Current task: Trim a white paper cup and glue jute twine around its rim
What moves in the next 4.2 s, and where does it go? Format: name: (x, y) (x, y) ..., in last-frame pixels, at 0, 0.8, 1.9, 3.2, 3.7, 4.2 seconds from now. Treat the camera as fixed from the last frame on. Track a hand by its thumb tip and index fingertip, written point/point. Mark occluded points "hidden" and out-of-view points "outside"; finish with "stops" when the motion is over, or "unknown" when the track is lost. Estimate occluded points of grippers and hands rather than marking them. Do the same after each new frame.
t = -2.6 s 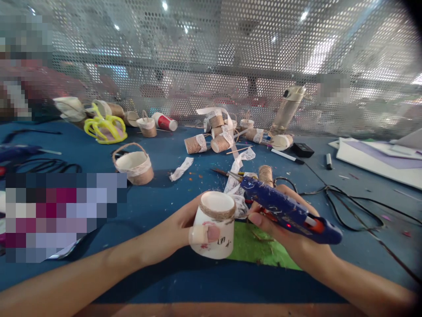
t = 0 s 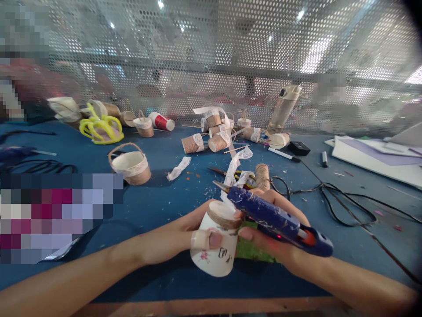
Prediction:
white paper cup with twine rim: (216, 239) (219, 232) (208, 230) (196, 211) (197, 212) (199, 213)
blue hot glue gun: (276, 219) (270, 221) (278, 199) (324, 218) (299, 224) (291, 238)
left hand: (225, 240)/(237, 213) (234, 243)/(238, 209) (202, 237)/(225, 213) (185, 192)/(219, 193) (192, 208)/(217, 194) (195, 212)/(219, 196)
right hand: (243, 234)/(250, 218) (241, 227)/(245, 220) (247, 211)/(256, 203) (273, 206)/(285, 209) (264, 219)/(278, 227) (260, 234)/(275, 236)

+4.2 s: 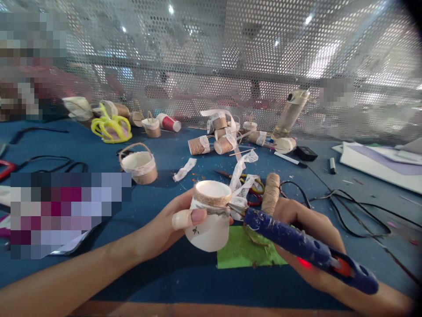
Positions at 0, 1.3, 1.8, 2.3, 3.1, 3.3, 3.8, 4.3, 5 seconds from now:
white paper cup with twine rim: (209, 216) (211, 212) (208, 213) (207, 215) (209, 222) (207, 219) (221, 224) (221, 222) (224, 230)
blue hot glue gun: (302, 246) (299, 258) (299, 252) (299, 244) (304, 240) (298, 225) (291, 222) (295, 227) (290, 219)
left hand: (206, 214)/(228, 199) (216, 222)/(219, 196) (215, 223)/(220, 198) (212, 232)/(222, 203) (206, 229)/(226, 210) (206, 225)/(227, 213) (231, 232)/(234, 206) (232, 232)/(231, 202) (234, 239)/(236, 211)
right hand: (269, 240)/(285, 242) (273, 249)/(290, 249) (274, 243)/(289, 243) (276, 243)/(290, 241) (270, 235)/(293, 242) (268, 229)/(284, 232) (251, 238)/(267, 221) (256, 232)/(267, 222) (254, 225)/(265, 219)

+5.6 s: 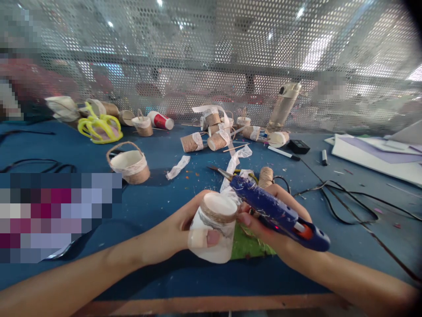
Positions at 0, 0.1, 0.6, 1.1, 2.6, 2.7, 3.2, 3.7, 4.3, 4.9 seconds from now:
white paper cup with twine rim: (214, 228) (214, 229) (217, 234) (219, 229) (198, 212) (197, 214) (195, 216) (198, 211) stops
blue hot glue gun: (277, 210) (276, 211) (276, 198) (273, 220) (291, 226) (293, 230) (290, 236) (290, 244) (288, 237) (287, 236)
left hand: (222, 237)/(227, 207) (221, 237)/(227, 207) (226, 243)/(231, 217) (231, 238)/(233, 210) (194, 211)/(217, 200) (191, 218)/(217, 202) (190, 221)/(213, 201) (201, 219)/(211, 194) (199, 222)/(208, 192) (201, 222)/(207, 196)
right hand: (243, 218)/(252, 211) (243, 218)/(251, 212) (249, 201)/(251, 194) (239, 228)/(245, 219) (253, 226)/(267, 224) (257, 224)/(273, 227) (258, 231)/(270, 234) (258, 231)/(277, 237) (260, 233)/(277, 233) (263, 232)/(278, 234)

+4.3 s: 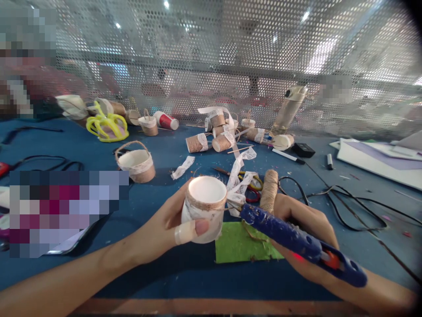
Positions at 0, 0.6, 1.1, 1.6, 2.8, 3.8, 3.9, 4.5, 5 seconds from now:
white paper cup with twine rim: (204, 210) (204, 212) (205, 212) hidden (203, 213) (204, 216) (202, 216) (201, 219) (209, 216)
blue hot glue gun: (297, 241) (296, 240) (295, 249) (294, 244) (292, 235) (292, 242) (291, 241) (295, 239) (297, 208)
right hand: (267, 236)/(286, 236) (270, 235)/(287, 238) (269, 243)/(288, 244) (271, 238)/(290, 241) (266, 229)/(285, 235) (269, 238)/(285, 244) (269, 235)/(288, 241) (264, 236)/(285, 240) (258, 214)/(266, 206)

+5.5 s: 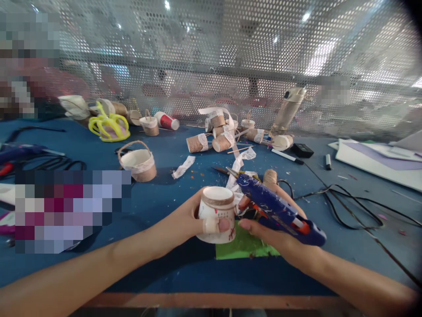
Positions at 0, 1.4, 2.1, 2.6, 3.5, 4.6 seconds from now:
blue hot glue gun: (277, 208) (273, 236) (289, 236) (285, 224) (281, 217) (278, 211)
left hand: (232, 225)/(229, 201) (236, 230)/(227, 206) (237, 230)/(228, 203) (235, 224)/(226, 205) (235, 233)/(231, 209) (236, 241)/(234, 209)
right hand: (242, 225)/(249, 204) (244, 235)/(255, 224) (249, 229)/(259, 225) (247, 227)/(257, 222) (244, 222)/(255, 217) (244, 221)/(254, 217)

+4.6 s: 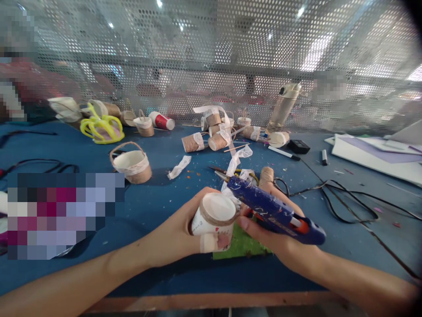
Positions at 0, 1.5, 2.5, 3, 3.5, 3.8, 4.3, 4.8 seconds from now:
white paper cup with twine rim: (215, 222) (212, 235) (217, 231) (217, 224) (215, 219) (216, 217) (203, 202) (188, 194)
blue hot glue gun: (273, 210) (268, 208) (273, 207) (269, 205) (274, 205) (279, 217) (278, 198) (280, 176)
left hand: (230, 242)/(229, 208) (219, 259)/(232, 221) (213, 239)/(235, 207) (218, 229)/(234, 200) (214, 216)/(230, 198) (218, 220)/(231, 201) (206, 204)/(217, 185) (188, 194)/(202, 176)
right hand: (239, 221)/(249, 216) (238, 229)/(248, 218) (241, 225)/(257, 215) (241, 227)/(254, 213) (241, 222)/(254, 212) (245, 227)/(254, 217) (248, 200)/(257, 194) (227, 179)/(237, 173)

